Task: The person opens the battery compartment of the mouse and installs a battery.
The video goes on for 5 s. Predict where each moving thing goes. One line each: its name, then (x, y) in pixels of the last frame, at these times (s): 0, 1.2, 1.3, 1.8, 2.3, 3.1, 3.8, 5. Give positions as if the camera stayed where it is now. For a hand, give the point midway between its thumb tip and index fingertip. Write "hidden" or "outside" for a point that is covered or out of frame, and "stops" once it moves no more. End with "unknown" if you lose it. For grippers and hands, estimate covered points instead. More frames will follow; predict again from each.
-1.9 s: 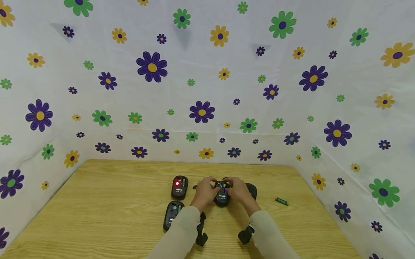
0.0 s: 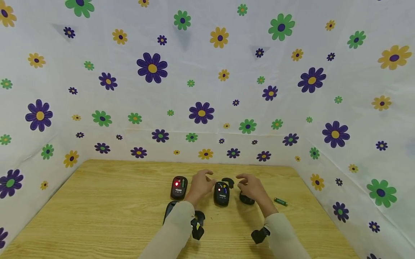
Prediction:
black wireless mouse: (247, 194) (247, 194) (248, 194) (249, 194) (249, 194) (249, 190) (240, 187) (226, 186)
left hand: (216, 175) (249, 182) (250, 183) (250, 188) (250, 187) (249, 183) (242, 180) (228, 178)
right hand: (238, 179) (254, 183) (254, 183) (254, 185) (253, 185) (253, 182) (247, 179) (233, 183)

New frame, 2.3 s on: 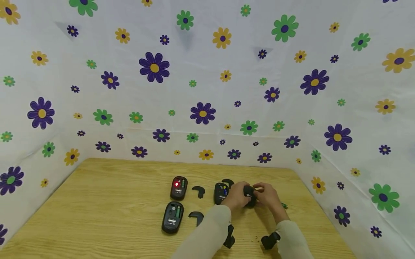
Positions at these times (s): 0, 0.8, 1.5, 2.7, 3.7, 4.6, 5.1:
black wireless mouse: (249, 196) (249, 192) (241, 188) (226, 187) (225, 184) (223, 189) (221, 191)
left hand: (250, 189) (249, 184) (242, 182) (228, 179) (224, 176) (221, 177) (220, 178)
right hand: (254, 187) (253, 183) (248, 181) (234, 184) (232, 184) (228, 185) (226, 182)

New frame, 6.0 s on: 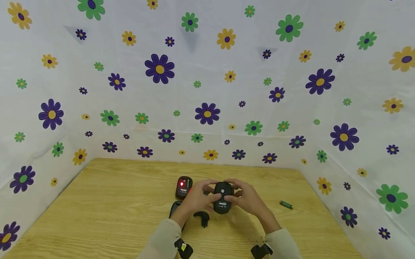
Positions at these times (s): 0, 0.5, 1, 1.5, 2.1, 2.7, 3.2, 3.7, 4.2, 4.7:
black battery cover: (224, 186) (224, 186) (224, 186) (225, 187) (225, 187) (225, 186) (225, 186) (225, 184) (228, 180) (237, 188)
right hand: (225, 188) (225, 188) (225, 188) (226, 188) (226, 187) (226, 188) (227, 187) (226, 185) (230, 180) (238, 186)

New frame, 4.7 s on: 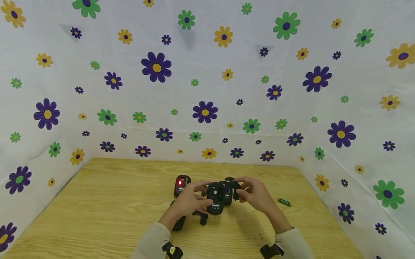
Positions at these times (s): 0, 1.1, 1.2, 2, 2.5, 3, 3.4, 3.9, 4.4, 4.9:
black wireless mouse: (215, 199) (210, 198) (210, 198) (209, 199) (209, 199) stops
black battery cover: (235, 187) (246, 209) (247, 210) (251, 216) stops
left hand: (215, 190) (210, 190) (210, 190) (209, 190) (209, 190) (208, 191) stops
right hand: (236, 184) (246, 205) (247, 206) (250, 213) (249, 214) (250, 214) (253, 207) (264, 196) (272, 195) (274, 197)

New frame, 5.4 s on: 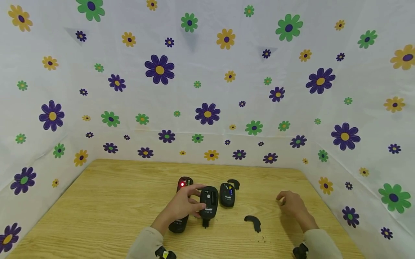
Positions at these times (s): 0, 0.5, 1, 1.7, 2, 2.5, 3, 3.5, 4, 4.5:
black wireless mouse: (208, 202) (209, 203) (209, 204) (209, 204) (209, 203) (211, 204) (215, 205) (218, 207) (221, 207) (223, 207)
green battery: hidden hidden (274, 205) (264, 202) (260, 201) (255, 200) (247, 201) (239, 198) (232, 200) (229, 204)
left hand: (208, 193) (208, 194) (208, 194) (209, 194) (209, 194) (211, 195) (214, 196) (218, 197) (220, 197) (222, 197)
right hand: (278, 201) (275, 201) (268, 197) (258, 196) (255, 196) (254, 195) (245, 195) (238, 191) (231, 192) (227, 194)

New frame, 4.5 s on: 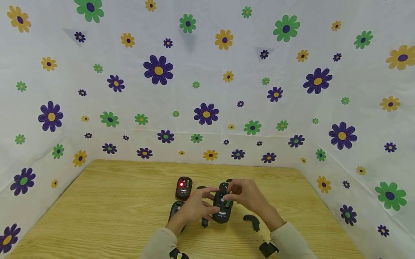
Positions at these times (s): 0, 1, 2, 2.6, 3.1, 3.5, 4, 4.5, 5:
right hand: (226, 193) (224, 188) (228, 189) (225, 188) (225, 189) (224, 190) (223, 191) (225, 197) (229, 201)

